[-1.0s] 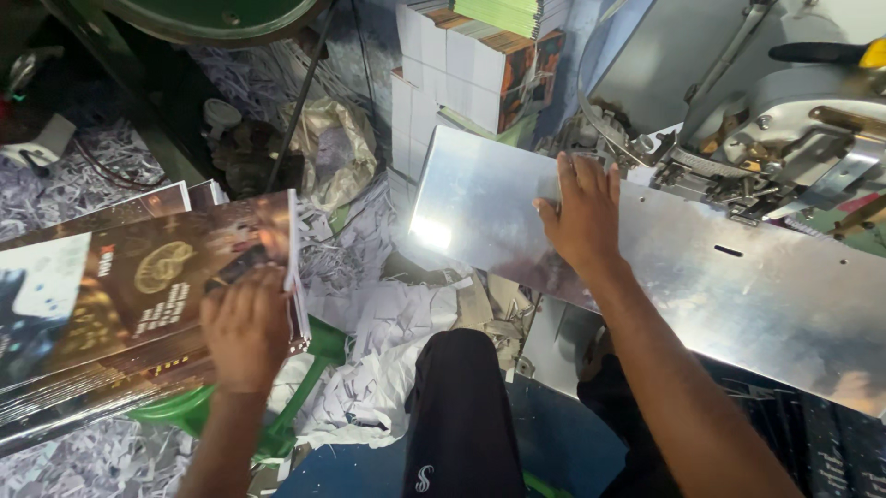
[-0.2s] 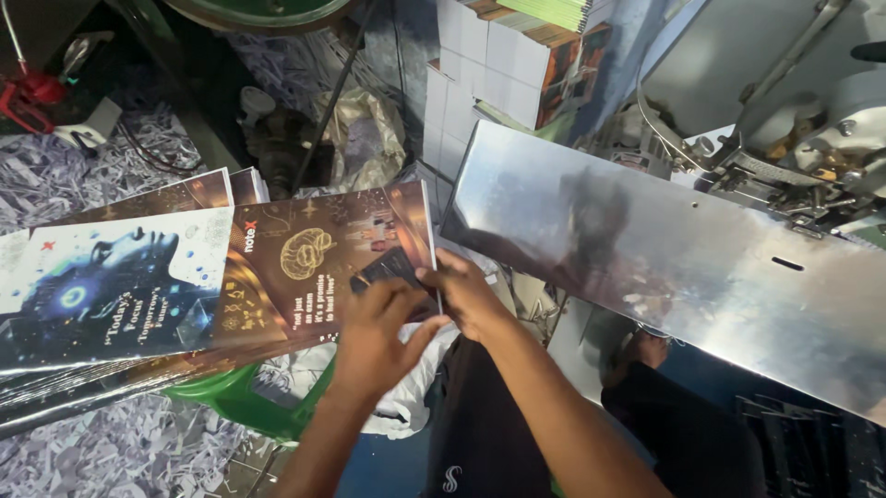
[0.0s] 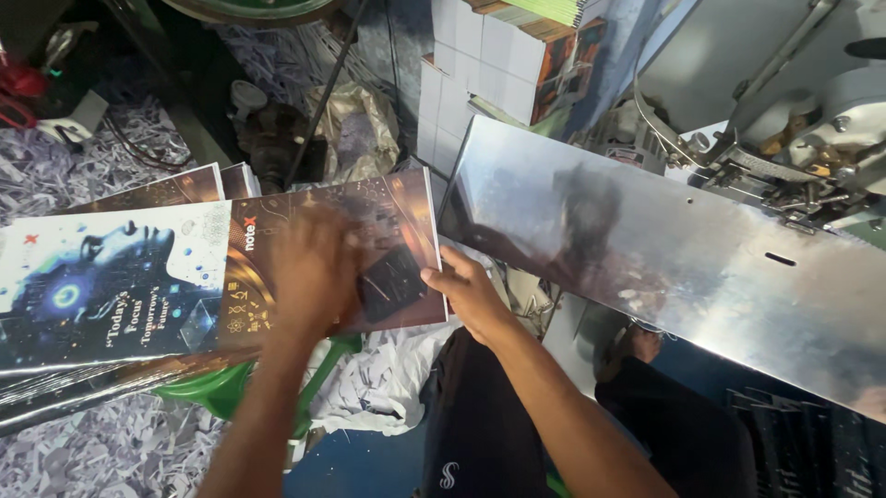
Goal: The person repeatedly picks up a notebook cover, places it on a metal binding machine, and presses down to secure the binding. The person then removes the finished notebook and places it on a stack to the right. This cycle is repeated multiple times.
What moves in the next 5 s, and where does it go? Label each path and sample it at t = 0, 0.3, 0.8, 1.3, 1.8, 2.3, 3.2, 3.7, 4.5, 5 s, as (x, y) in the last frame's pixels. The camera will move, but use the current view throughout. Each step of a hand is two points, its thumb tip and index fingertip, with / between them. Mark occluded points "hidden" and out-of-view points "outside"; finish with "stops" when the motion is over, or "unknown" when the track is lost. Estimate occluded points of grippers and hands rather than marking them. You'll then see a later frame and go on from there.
long blue and brown double-cover notebook: (227, 277) (237, 278) (241, 278) (245, 272) (307, 272) (363, 254) (344, 198) (315, 163) (436, 134) (499, 189)
left hand: (351, 241)/(344, 217) (312, 208)/(301, 186) (309, 208)/(296, 190) (304, 200)/(290, 190) (245, 159)/(174, 107) (129, 99)/(74, 82) (74, 70)/(58, 59) (76, 12)/outside outside (359, 69)/(365, 56)
right hand: (424, 274)/(419, 255) (427, 275)/(424, 247) (432, 279)/(435, 241) (427, 285)/(417, 290) (524, 313)/(507, 317) (590, 310)/(575, 305) (676, 202)/(593, 235) (608, 244)/(587, 243) (650, 181)/(633, 185) (710, 222)/(711, 239)

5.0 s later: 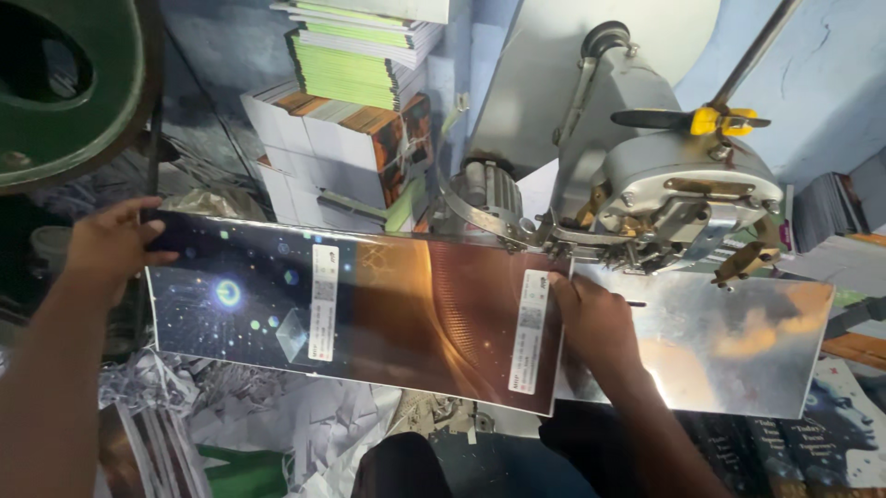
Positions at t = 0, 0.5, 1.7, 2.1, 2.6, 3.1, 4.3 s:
long blue and brown double-cover notebook: (354, 307) (412, 311) (461, 318) (484, 322) (529, 325) (544, 327) (607, 334)
left hand: (160, 225)/(164, 207) (226, 238)/(232, 217) (270, 240)/(273, 215) (295, 247)/(287, 224) (341, 254)/(333, 229) (355, 256)/(347, 228) (417, 264)/(399, 244)
right hand: (553, 282)/(563, 290) (625, 280)/(631, 300) (676, 294)/(681, 260) (698, 297)/(701, 269) (738, 296)/(742, 261) (756, 300)/(762, 264) (801, 291)/(821, 269)

